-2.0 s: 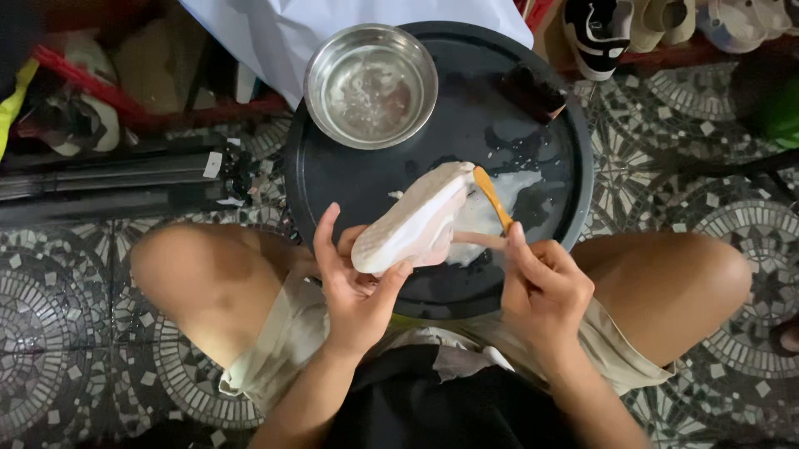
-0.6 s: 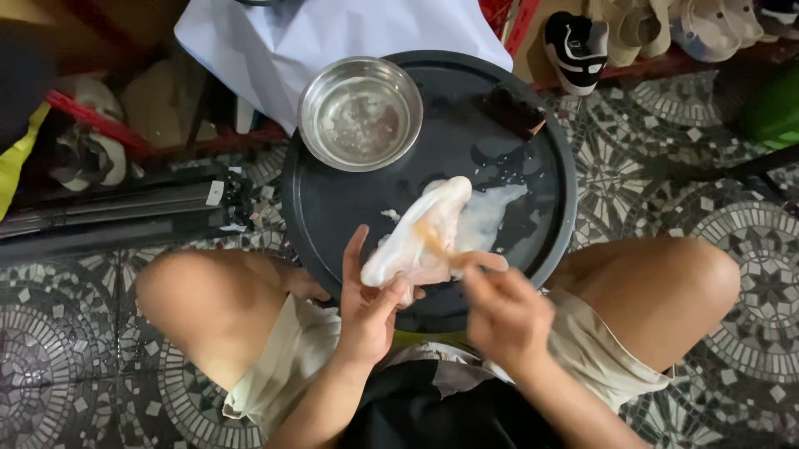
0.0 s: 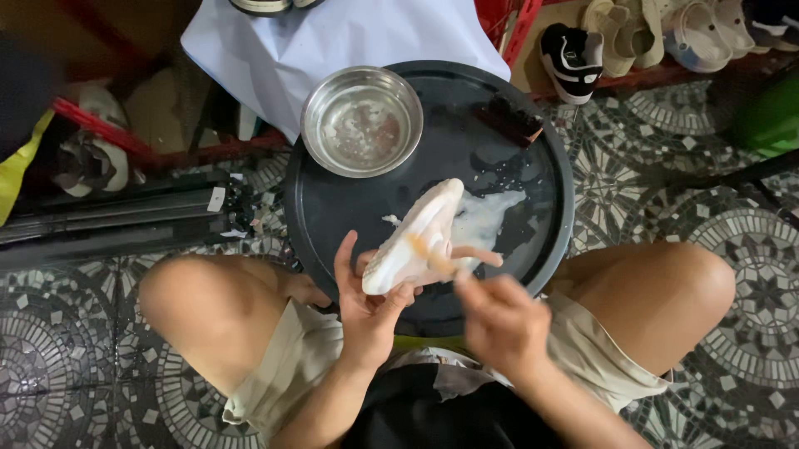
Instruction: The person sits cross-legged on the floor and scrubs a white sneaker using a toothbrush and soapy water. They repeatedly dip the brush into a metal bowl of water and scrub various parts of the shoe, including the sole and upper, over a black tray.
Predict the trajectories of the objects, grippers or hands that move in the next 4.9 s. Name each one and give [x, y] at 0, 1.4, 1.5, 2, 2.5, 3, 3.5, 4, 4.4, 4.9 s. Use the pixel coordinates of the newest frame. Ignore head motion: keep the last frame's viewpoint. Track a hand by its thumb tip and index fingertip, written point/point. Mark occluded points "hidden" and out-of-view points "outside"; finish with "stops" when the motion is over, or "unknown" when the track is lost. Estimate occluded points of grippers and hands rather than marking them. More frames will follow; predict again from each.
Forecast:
wooden toothbrush: [439, 261] [498, 210] [503, 224] [449, 268] [477, 230] [412, 286] [467, 239] [448, 261] [464, 254] [442, 277]
left hand: [406, 286]/[352, 236] [406, 295]/[354, 240] [406, 295]/[355, 240] [406, 294]/[355, 239] [408, 294]/[355, 241] [403, 287]/[350, 242] [402, 289]/[363, 244] [396, 287]/[373, 242] [408, 306]/[385, 242] [418, 307]/[409, 263]
right hand: [473, 291]/[458, 283] [518, 252]/[516, 234] [523, 264]/[520, 247] [488, 292]/[473, 285] [512, 265]/[498, 254] [459, 315]/[439, 295] [498, 269]/[491, 260] [476, 292]/[465, 280] [488, 281]/[481, 275] [495, 301]/[471, 288]

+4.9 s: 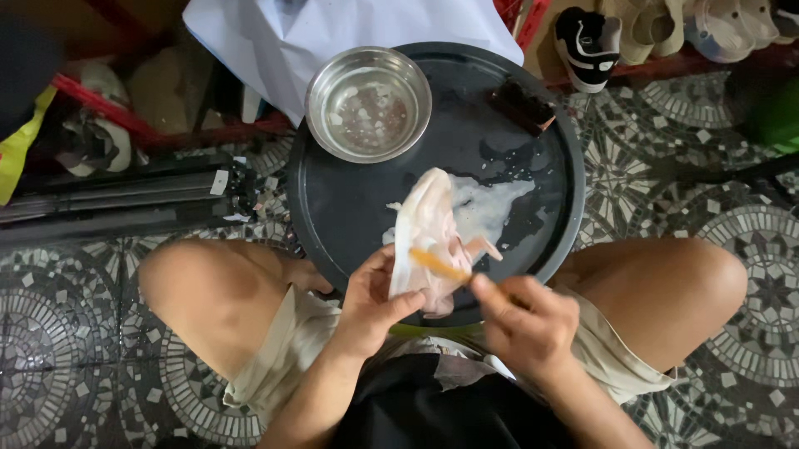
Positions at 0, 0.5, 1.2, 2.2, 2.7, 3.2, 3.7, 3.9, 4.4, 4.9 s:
small pink and white sneaker: [427, 239] [421, 231] [417, 225] [436, 237] [440, 247] [446, 259] [441, 253] [445, 251] [429, 242] [448, 250]
wooden toothbrush: [447, 268] [464, 251] [458, 282] [475, 254] [468, 271] [492, 246] [476, 274] [478, 271] [485, 273] [489, 250]
left hand: [422, 297]/[414, 253] [420, 282]/[414, 246] [409, 286]/[413, 255] [428, 297]/[417, 259] [427, 287]/[425, 264] [433, 297]/[431, 267] [432, 292]/[425, 266] [433, 286]/[428, 269] [426, 287]/[421, 266] [439, 300]/[429, 271]
right hand: [501, 294]/[477, 281] [508, 281]/[487, 266] [508, 299]/[485, 285] [525, 275]/[506, 265] [519, 284]/[498, 276] [527, 269]/[514, 259] [522, 295]/[509, 288] [522, 288]/[501, 276] [518, 296]/[516, 276] [523, 272]/[522, 253]

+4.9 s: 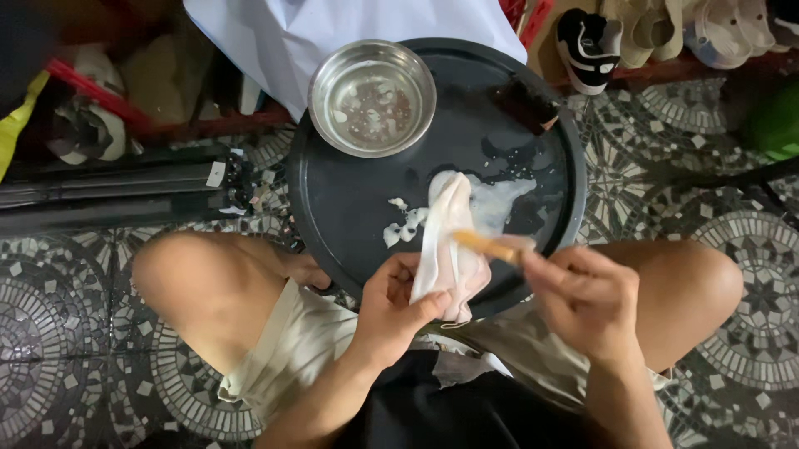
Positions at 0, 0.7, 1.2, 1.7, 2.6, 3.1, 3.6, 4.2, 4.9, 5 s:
small pink and white sneaker: [451, 247] [450, 245] [441, 248] [445, 252] [439, 254] [438, 254] [431, 241] [424, 192] [485, 165] [507, 156]
wooden toothbrush: [493, 248] [452, 272] [511, 203] [523, 216] [500, 233] [519, 215] [477, 238] [548, 127] [598, 118] [619, 123]
left hand: [441, 297]/[431, 268] [445, 296]/[431, 267] [440, 302]/[422, 261] [442, 303]/[427, 264] [436, 310]/[421, 269] [436, 304]/[423, 264] [429, 287]/[388, 229] [431, 251]/[382, 194] [424, 235]/[411, 193] [393, 238]/[410, 189]
right hand: [527, 270]/[527, 251] [491, 292]/[483, 273] [543, 233]/[536, 220] [554, 245]/[550, 236] [527, 258]/[527, 241] [546, 243]/[545, 232] [513, 267]/[497, 252] [510, 199]/[523, 202] [528, 186]/[555, 187] [543, 177]/[580, 179]

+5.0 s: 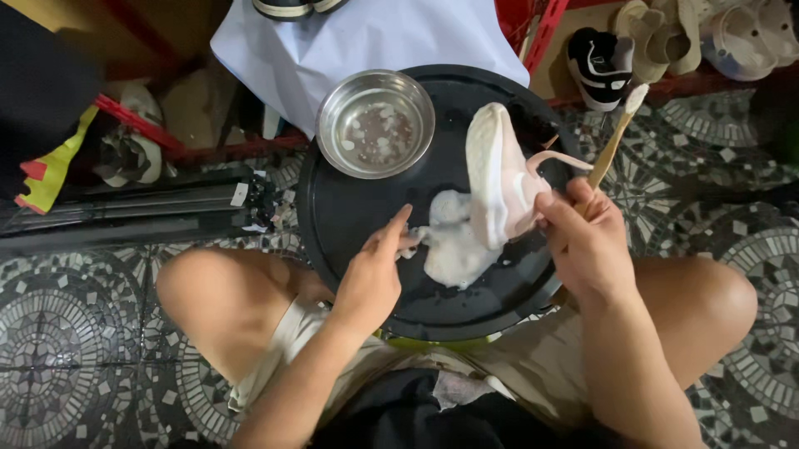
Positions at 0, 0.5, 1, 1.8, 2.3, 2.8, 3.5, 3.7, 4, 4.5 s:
small pink and white sneaker: [503, 176] [520, 175] [518, 177] [456, 225] [477, 209] [417, 250] [392, 218] [393, 216] [398, 211] [403, 215]
wooden toothbrush: [613, 142] [634, 148] [629, 148] [560, 164] [594, 152] [457, 164] [359, 130] [431, 39] [414, 124] [411, 121]
left hand: [394, 256]/[409, 208] [389, 270]/[321, 236] [405, 327]/[347, 286] [419, 231]/[419, 187] [296, 160]/[266, 141] [412, 255]/[427, 221] [383, 239]/[382, 224] [381, 233]/[369, 225] [387, 228]/[375, 220] [395, 226]/[379, 229]
right hand: [540, 196]/[577, 198] [556, 195]/[596, 202] [558, 195]/[593, 209] [495, 232]/[541, 232] [503, 218]/[528, 221] [442, 246]/[466, 225] [388, 201]/[336, 128] [473, 75]/[462, 94] [436, 126]/[440, 131] [424, 126]/[427, 133]

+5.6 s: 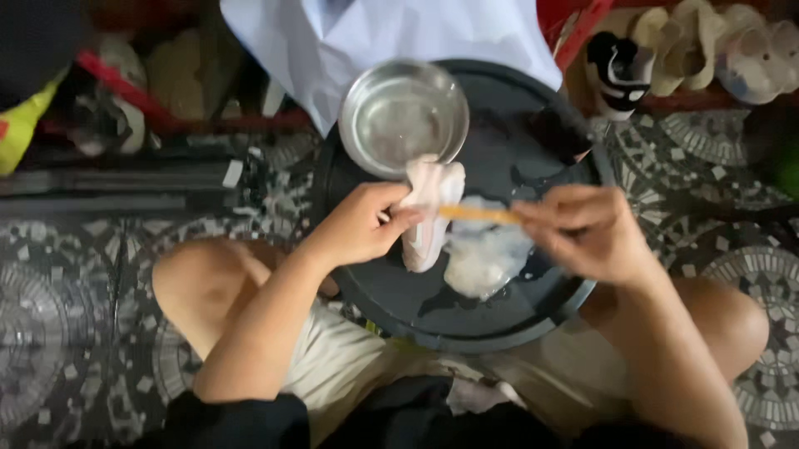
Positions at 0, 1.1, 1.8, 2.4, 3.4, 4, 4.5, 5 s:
small pink and white sneaker: [429, 212] [443, 214] [440, 229] [453, 219] [445, 220] [442, 223] stops
wooden toothbrush: [487, 215] [494, 242] [511, 219] [515, 241] [525, 214] [508, 220] [508, 217] [505, 236]
left hand: [421, 216]/[392, 221] [433, 223]/[401, 230] [443, 258]/[397, 246] [442, 246]/[440, 251] [445, 246]/[403, 250] [444, 254]/[426, 254] [443, 256]/[438, 248] [442, 258]/[428, 257]
right hand: [523, 231]/[510, 209] [531, 261]/[518, 246] [554, 238]/[542, 216] [565, 259]/[553, 234] [571, 233]/[567, 213] [551, 238]/[543, 216] [554, 237]/[547, 213] [544, 253]/[537, 229]

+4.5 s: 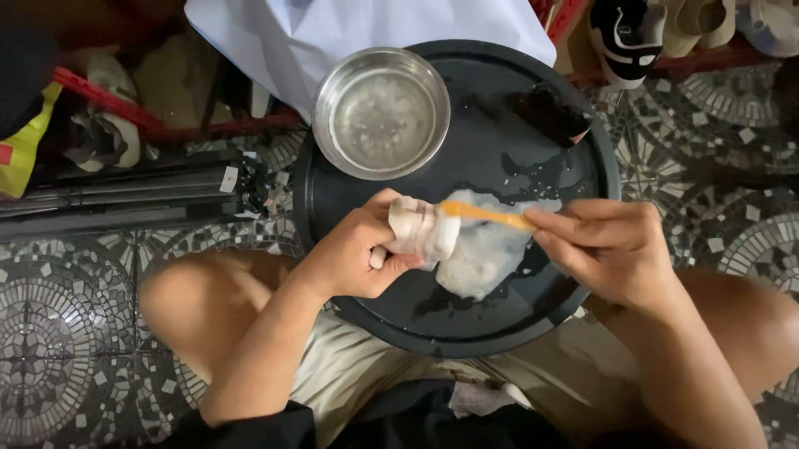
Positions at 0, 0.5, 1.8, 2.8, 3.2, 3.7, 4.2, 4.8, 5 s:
small pink and white sneaker: [422, 229] [419, 232] [420, 220] [418, 219] [412, 215] [416, 217] stops
wooden toothbrush: [492, 216] [489, 236] [480, 253] [467, 265] [459, 261] [465, 255] [471, 235] [461, 242] [460, 267]
left hand: [424, 262]/[420, 253] [423, 265]/[409, 264] [410, 228]/[419, 229] [407, 224]/[408, 242] [402, 219]/[404, 233] [408, 227]/[407, 246] [408, 231]/[402, 249] [404, 229]/[408, 240] [406, 226]/[400, 251]
right hand: [543, 235]/[534, 209] [533, 253]/[523, 227] [527, 267]/[513, 244] [504, 267]/[486, 256] [500, 261]/[479, 252] [511, 259]/[500, 252] [529, 245]/[518, 234] [520, 247]/[504, 238] [499, 268]/[484, 264]

